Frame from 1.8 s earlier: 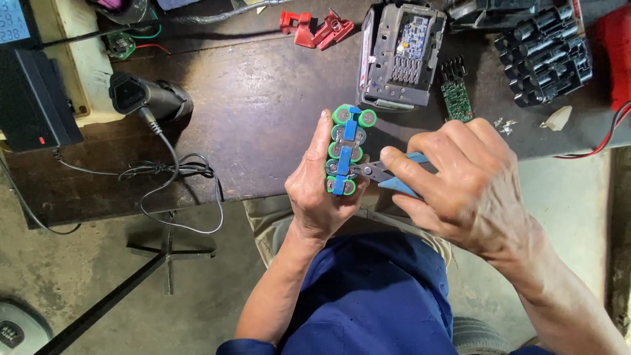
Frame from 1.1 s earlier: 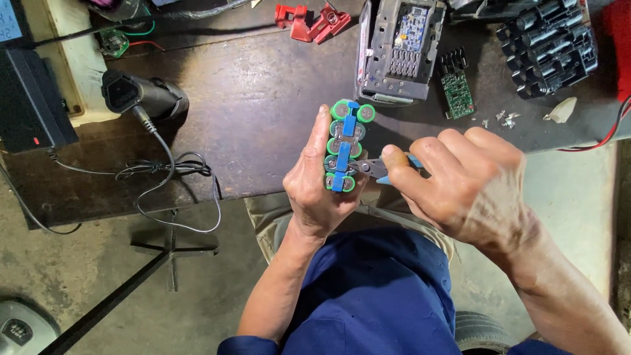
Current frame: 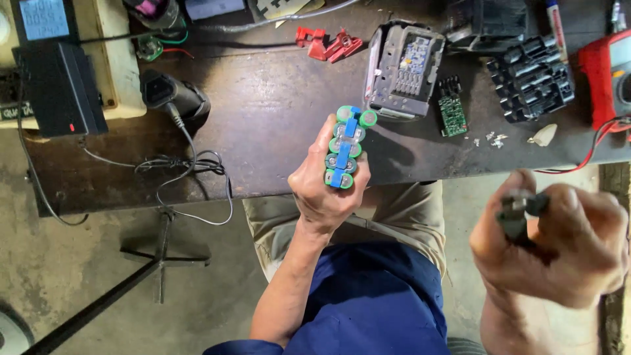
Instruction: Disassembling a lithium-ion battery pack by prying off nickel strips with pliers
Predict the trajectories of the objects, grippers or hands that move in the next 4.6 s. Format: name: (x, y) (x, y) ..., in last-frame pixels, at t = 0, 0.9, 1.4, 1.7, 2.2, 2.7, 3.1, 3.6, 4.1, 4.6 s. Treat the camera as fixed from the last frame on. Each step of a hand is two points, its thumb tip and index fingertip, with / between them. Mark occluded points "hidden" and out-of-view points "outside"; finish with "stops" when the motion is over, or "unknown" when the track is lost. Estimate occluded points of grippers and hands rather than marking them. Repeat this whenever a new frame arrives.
green battery cell pack with blue spacer: (346, 148) (350, 154) (353, 153) (354, 153) (355, 159) stops
blue-handled cutting pliers: (521, 212) (483, 175) (487, 170) (498, 171) (410, 212) (398, 205) (398, 205) (395, 200) (395, 204) (446, 185)
left hand: (357, 157)/(332, 124) (365, 178)/(333, 138) (366, 177)/(337, 139) (375, 182)/(336, 116) (377, 180)/(355, 117) (386, 177)/(351, 117) (383, 177)/(349, 118) (377, 177)/(347, 119) (367, 172)/(343, 118) (368, 176)/(345, 119)
right hand: (527, 171)/(565, 193) (479, 177)/(478, 135) (477, 167)/(472, 129) (490, 176)/(514, 139) (408, 217)/(409, 188) (399, 213)/(399, 181) (401, 218)/(400, 183) (413, 205)/(398, 180) (396, 208)/(383, 192) (429, 183)/(438, 169)

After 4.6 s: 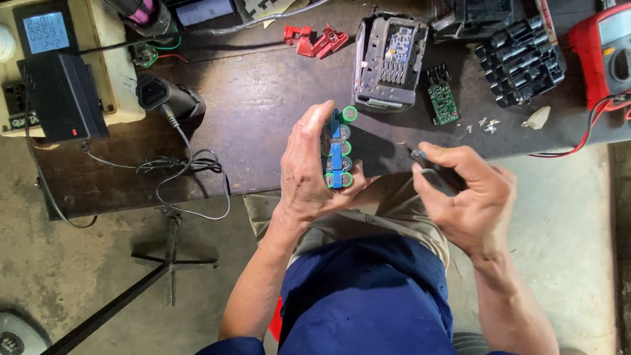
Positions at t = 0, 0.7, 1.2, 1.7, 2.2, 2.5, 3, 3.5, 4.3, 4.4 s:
blue-handled cutting pliers: (434, 168) (504, 157) (500, 160) (394, 166) (388, 157) (410, 157) (399, 176) (405, 179) (383, 184) (380, 181)
left hand: (356, 163)/(328, 108) (364, 160)/(319, 107) (350, 168)/(320, 111) (342, 160)/(322, 119) (345, 156)/(319, 128) (343, 154)/(316, 135) (363, 180)/(314, 121) (361, 201)/(323, 123) (356, 158)/(333, 128) (350, 159)/(331, 129)
right hand: (417, 166)/(424, 152) (505, 162)/(491, 126) (492, 159)/(503, 136) (393, 167)/(394, 139) (391, 171)/(392, 130) (413, 167)/(415, 131) (384, 179)/(396, 153) (388, 182)/(403, 155) (380, 181)/(389, 160) (382, 177)/(386, 155)

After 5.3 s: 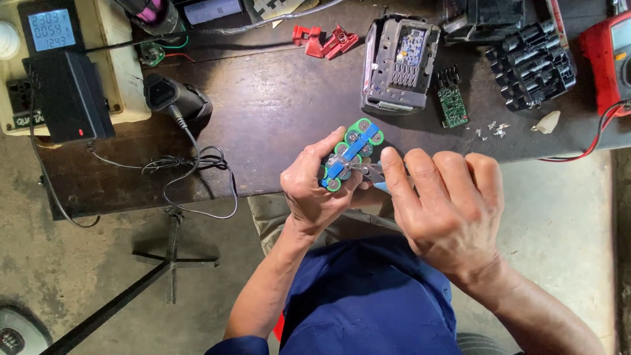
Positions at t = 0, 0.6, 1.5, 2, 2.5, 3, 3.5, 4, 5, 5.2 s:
blue-handled cutting pliers: (379, 177) (383, 179) (385, 179) (381, 177) (391, 180) (383, 176) (383, 176) (394, 180) (388, 179) (393, 180)
right hand: (391, 161)/(387, 154) (392, 193)/(393, 157) (399, 182)/(393, 155) (409, 170)/(399, 164) (402, 190)/(392, 173) (404, 185)/(397, 154) (418, 188)/(404, 166) (390, 184)/(389, 176) (428, 191)/(412, 170) (406, 190)/(400, 176)

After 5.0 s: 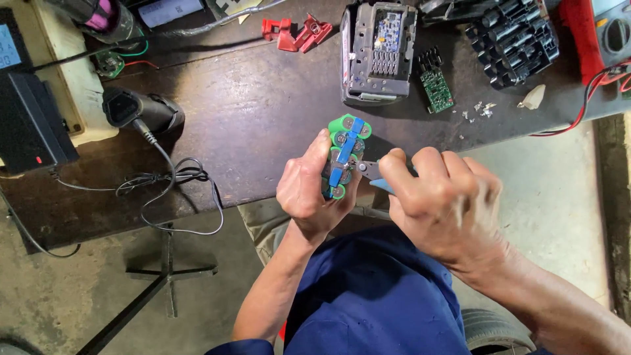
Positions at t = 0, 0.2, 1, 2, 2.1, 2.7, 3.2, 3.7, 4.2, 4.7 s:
blue-handled cutting pliers: (378, 175) (383, 174) (457, 147) (404, 174) (393, 169) (383, 156) (384, 156) (381, 158) (375, 166) (363, 164)
right hand: (419, 183)/(401, 163) (397, 183)/(389, 169) (457, 152)/(465, 146) (408, 183)/(404, 148) (400, 181)/(393, 144) (411, 158)/(384, 132) (406, 152)/(384, 135) (390, 132)/(393, 142) (390, 184)/(385, 146) (397, 153)/(397, 172)

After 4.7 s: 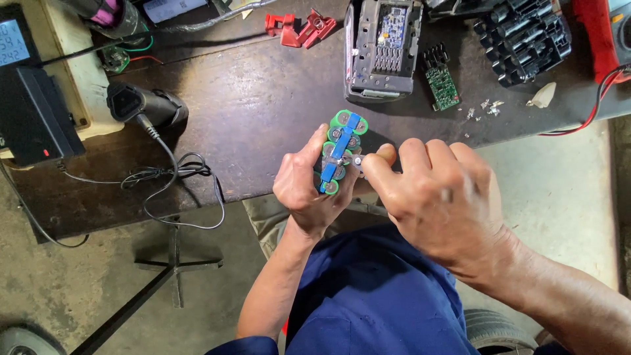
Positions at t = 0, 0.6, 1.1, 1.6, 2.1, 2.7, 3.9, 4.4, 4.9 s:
blue-handled cutting pliers: (363, 162) (379, 167) (377, 166) (365, 166) (385, 167) (382, 202) (506, 133) (510, 142) (489, 154)
right hand: (397, 151)/(397, 170) (396, 173)/(393, 150) (391, 171)/(393, 152) (396, 151)/(398, 172) (372, 178)/(401, 166) (384, 217)/(380, 207) (504, 148)/(489, 115) (505, 157)/(514, 116) (482, 163)/(492, 136)

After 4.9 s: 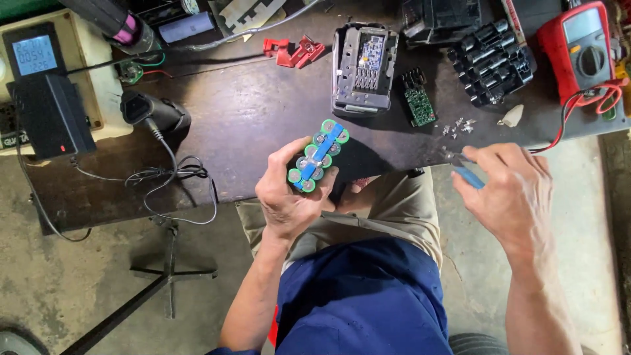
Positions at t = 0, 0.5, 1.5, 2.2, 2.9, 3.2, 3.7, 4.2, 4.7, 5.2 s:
green battery cell pack with blue spacer: (318, 156) (323, 158) (319, 171) (319, 166) (319, 163) (321, 162) stops
blue-handled cutting pliers: (465, 168) (417, 189) (394, 186) (372, 194) (362, 185) (362, 185) (360, 185) (354, 189) (360, 186) (361, 188)
left hand: (332, 169)/(303, 144) (334, 174)/(308, 160) (361, 186)/(297, 126) (334, 175)/(313, 150) (331, 170)/(309, 151) stops
right hand: (460, 176)/(467, 152) (411, 189)/(412, 166) (388, 190)/(393, 162) (365, 195)/(371, 168) (351, 194)/(362, 163) (349, 193)/(361, 160) (353, 192)/(361, 162) (349, 198)/(360, 169) stops

